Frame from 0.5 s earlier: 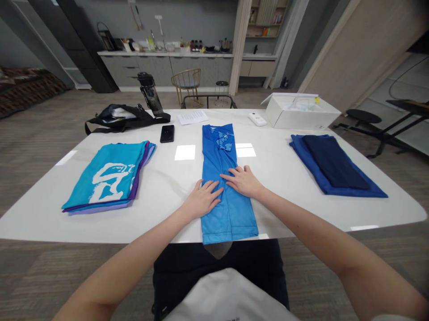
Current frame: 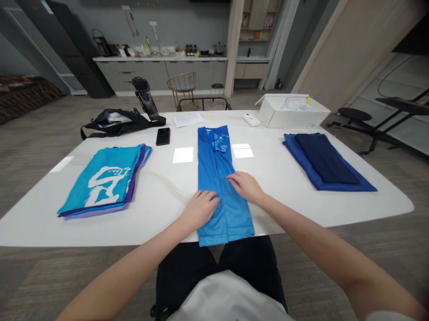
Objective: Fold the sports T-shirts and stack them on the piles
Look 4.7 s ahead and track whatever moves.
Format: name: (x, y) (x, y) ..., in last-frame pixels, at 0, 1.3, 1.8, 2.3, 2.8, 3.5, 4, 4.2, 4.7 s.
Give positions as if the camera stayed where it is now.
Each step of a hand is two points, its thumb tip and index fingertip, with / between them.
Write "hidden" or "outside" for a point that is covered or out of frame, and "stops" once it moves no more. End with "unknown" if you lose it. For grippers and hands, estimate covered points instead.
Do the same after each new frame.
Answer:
blue gradient sports T-shirt: (221, 178) (219, 178) (220, 181) (221, 182) (221, 176) (217, 154) (217, 145) (217, 150) (216, 148)
left hand: (218, 205)/(220, 201) (242, 221)/(251, 213) (202, 227)/(212, 226) (199, 242)/(210, 241) (203, 212)/(209, 211) (208, 133)/(208, 135) (205, 119)/(203, 116) (204, 126)/(198, 120) (203, 129)/(199, 121)
right hand: (230, 181)/(226, 178) (225, 161)/(226, 159) (236, 216)/(233, 212) (255, 232)/(247, 229) (251, 209)/(247, 209) (227, 136)/(228, 138) (226, 121)/(228, 124) (225, 124)/(226, 123) (223, 129)/(223, 125)

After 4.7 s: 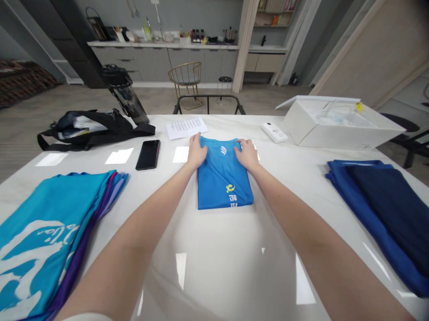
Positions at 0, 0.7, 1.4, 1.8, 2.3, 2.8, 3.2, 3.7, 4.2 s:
blue gradient sports T-shirt: (223, 174) (223, 175) (224, 185) (226, 185) (225, 194) (227, 199) (227, 205) (227, 198) (227, 195)
left hand: (206, 145)/(202, 132) (221, 194)/(223, 180) (205, 204)/(204, 192) (199, 205)/(200, 198) (200, 213)/(201, 209) (197, 219)/(199, 209) (198, 228)/(202, 222) (222, 221)/(214, 200) (218, 196)/(215, 178)
right hand: (235, 147)/(236, 140) (231, 185)/(227, 175) (246, 205)/(249, 203) (250, 197)/(258, 206) (251, 206)/(256, 215) (252, 218)/(260, 225) (257, 214)/(263, 219) (247, 220)/(251, 199) (240, 197)/(243, 181)

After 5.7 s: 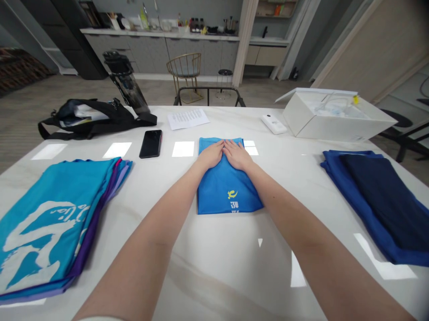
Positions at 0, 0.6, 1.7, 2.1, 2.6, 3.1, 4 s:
blue gradient sports T-shirt: (226, 178) (225, 178) (229, 186) (229, 187) (241, 269) (232, 227) (263, 259)
left hand: (223, 151)/(225, 142) (224, 177)/(226, 165) (203, 237)/(210, 217) (196, 217)/(201, 213) (199, 320)/(207, 303) (204, 180)/(197, 170) (266, 194)/(261, 187)
right hand: (225, 149)/(225, 141) (226, 173)/(224, 162) (258, 231)/(254, 210) (263, 214)/(258, 208) (291, 315)/(286, 317) (249, 182)/(254, 178) (312, 212)/(309, 214)

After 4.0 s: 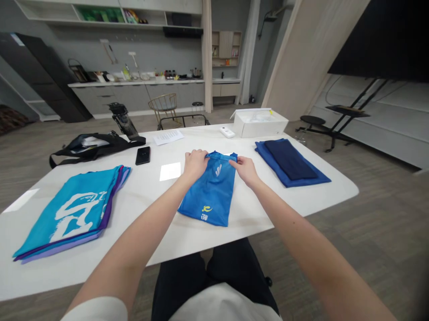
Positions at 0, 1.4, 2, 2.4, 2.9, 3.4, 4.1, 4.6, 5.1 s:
blue gradient sports T-shirt: (212, 189) (292, 166) (287, 168) (291, 162) stops
turquoise T-shirt with white print: (72, 208) (72, 208) (72, 208) (72, 208) (72, 208) (77, 205) (100, 200) (176, 191) (193, 194)
left hand: (208, 157)/(208, 157) (274, 142)/(271, 143) (276, 149)/(278, 144) (299, 185)/(301, 183) (236, 189)/(239, 189) (113, 200)/(112, 196) (120, 195)/(125, 198) (195, 174)/(194, 180) (187, 179)/(185, 178)
right hand: (229, 161)/(232, 165) (299, 139)/(298, 139) (288, 146)/(290, 141) (310, 178)/(308, 172) (246, 187)/(243, 186) (131, 192)/(127, 192) (132, 190)/(129, 192) (209, 178)/(213, 180) (212, 190)/(215, 195)

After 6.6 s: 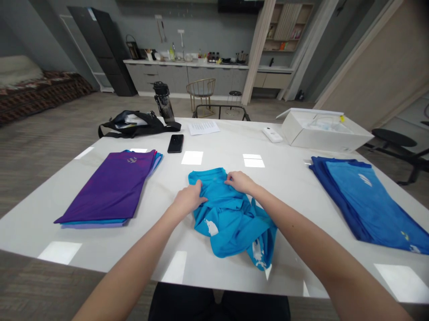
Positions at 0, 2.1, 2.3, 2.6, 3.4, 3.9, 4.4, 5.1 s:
turquoise T-shirt with white print: (229, 215) (219, 178) (222, 180) (224, 183) (226, 174) (230, 178) (233, 191) (235, 231)
left hand: (208, 197)/(201, 188) (177, 145)/(175, 148) (176, 150)/(174, 144) (204, 149)/(202, 146) (217, 154)/(216, 149) (227, 178)/(228, 173) (227, 224)/(227, 214) (189, 260)/(192, 259)
right hand: (226, 180)/(229, 181) (259, 152)/(255, 152) (287, 162)/(284, 161) (255, 154)/(259, 154) (253, 153)/(259, 150) (253, 171)/(254, 164) (252, 220)/(251, 209) (287, 287)/(279, 273)

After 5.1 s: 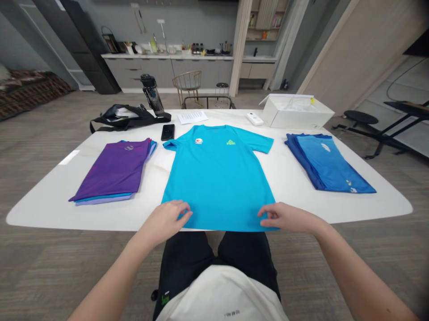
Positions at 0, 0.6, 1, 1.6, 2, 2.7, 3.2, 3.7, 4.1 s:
turquoise T-shirt with white print: (218, 176) (221, 175) (220, 176) (224, 176) (219, 176) (218, 169) (220, 171) (219, 168) (218, 166)
left hand: (188, 210)/(191, 212) (215, 203)/(214, 188) (199, 148)/(203, 144) (212, 144)/(208, 138) (197, 132)/(192, 129) (201, 127)/(198, 124) (193, 132)/(196, 127) (191, 132)/(189, 135) (185, 137)/(182, 138)
right hand: (260, 218)/(257, 214) (253, 181)/(252, 174) (233, 151)/(233, 148) (239, 136)/(243, 133) (227, 132)/(230, 130) unknown

